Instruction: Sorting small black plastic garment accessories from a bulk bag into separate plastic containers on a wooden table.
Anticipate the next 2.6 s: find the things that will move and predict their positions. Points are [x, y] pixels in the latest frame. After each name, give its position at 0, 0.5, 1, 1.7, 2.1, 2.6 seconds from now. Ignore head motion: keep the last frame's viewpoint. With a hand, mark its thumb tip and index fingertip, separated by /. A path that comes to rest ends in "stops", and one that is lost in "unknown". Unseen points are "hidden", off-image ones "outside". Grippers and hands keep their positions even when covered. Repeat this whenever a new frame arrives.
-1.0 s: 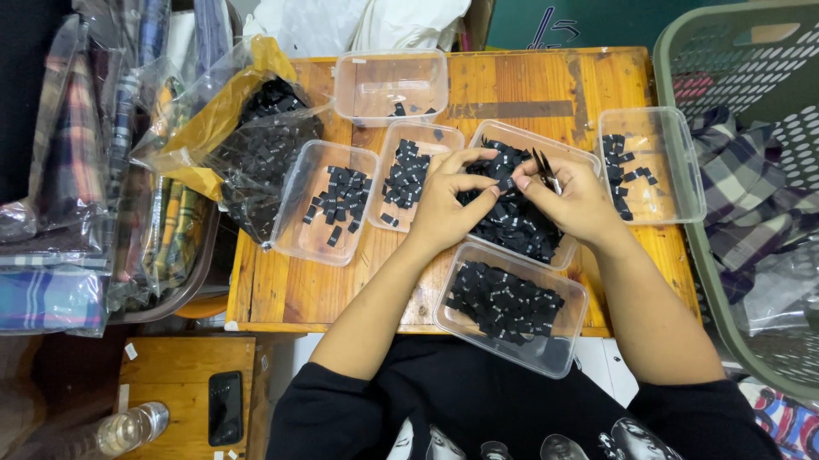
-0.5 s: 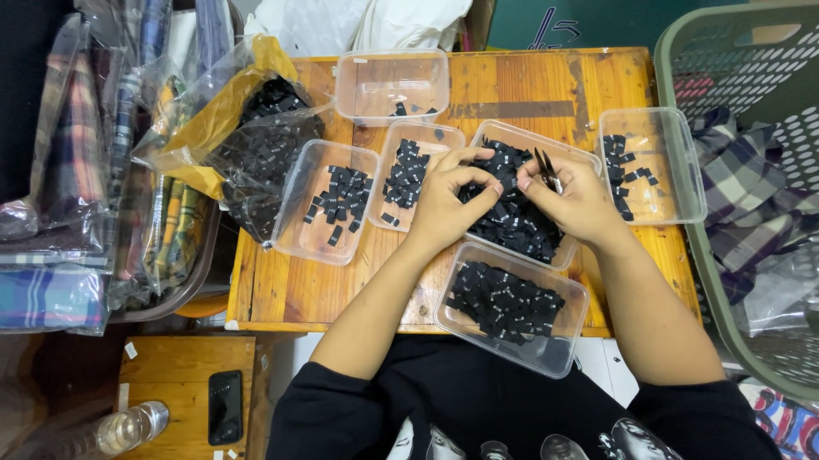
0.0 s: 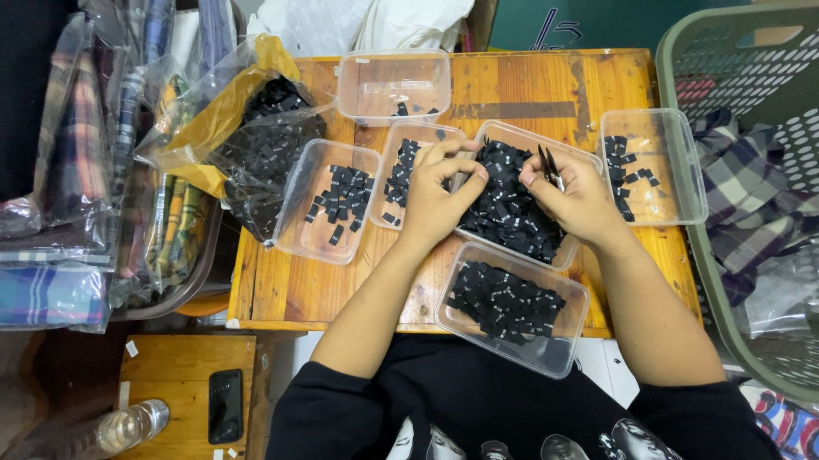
small black size label: [486, 175] [410, 133] hidden hidden hidden hidden
left hand: [485, 176]/[485, 173] [399, 141]/[403, 146] [332, 155]/[328, 163] [478, 208]/[467, 199] [470, 209]/[461, 199] [465, 196]/[462, 203]

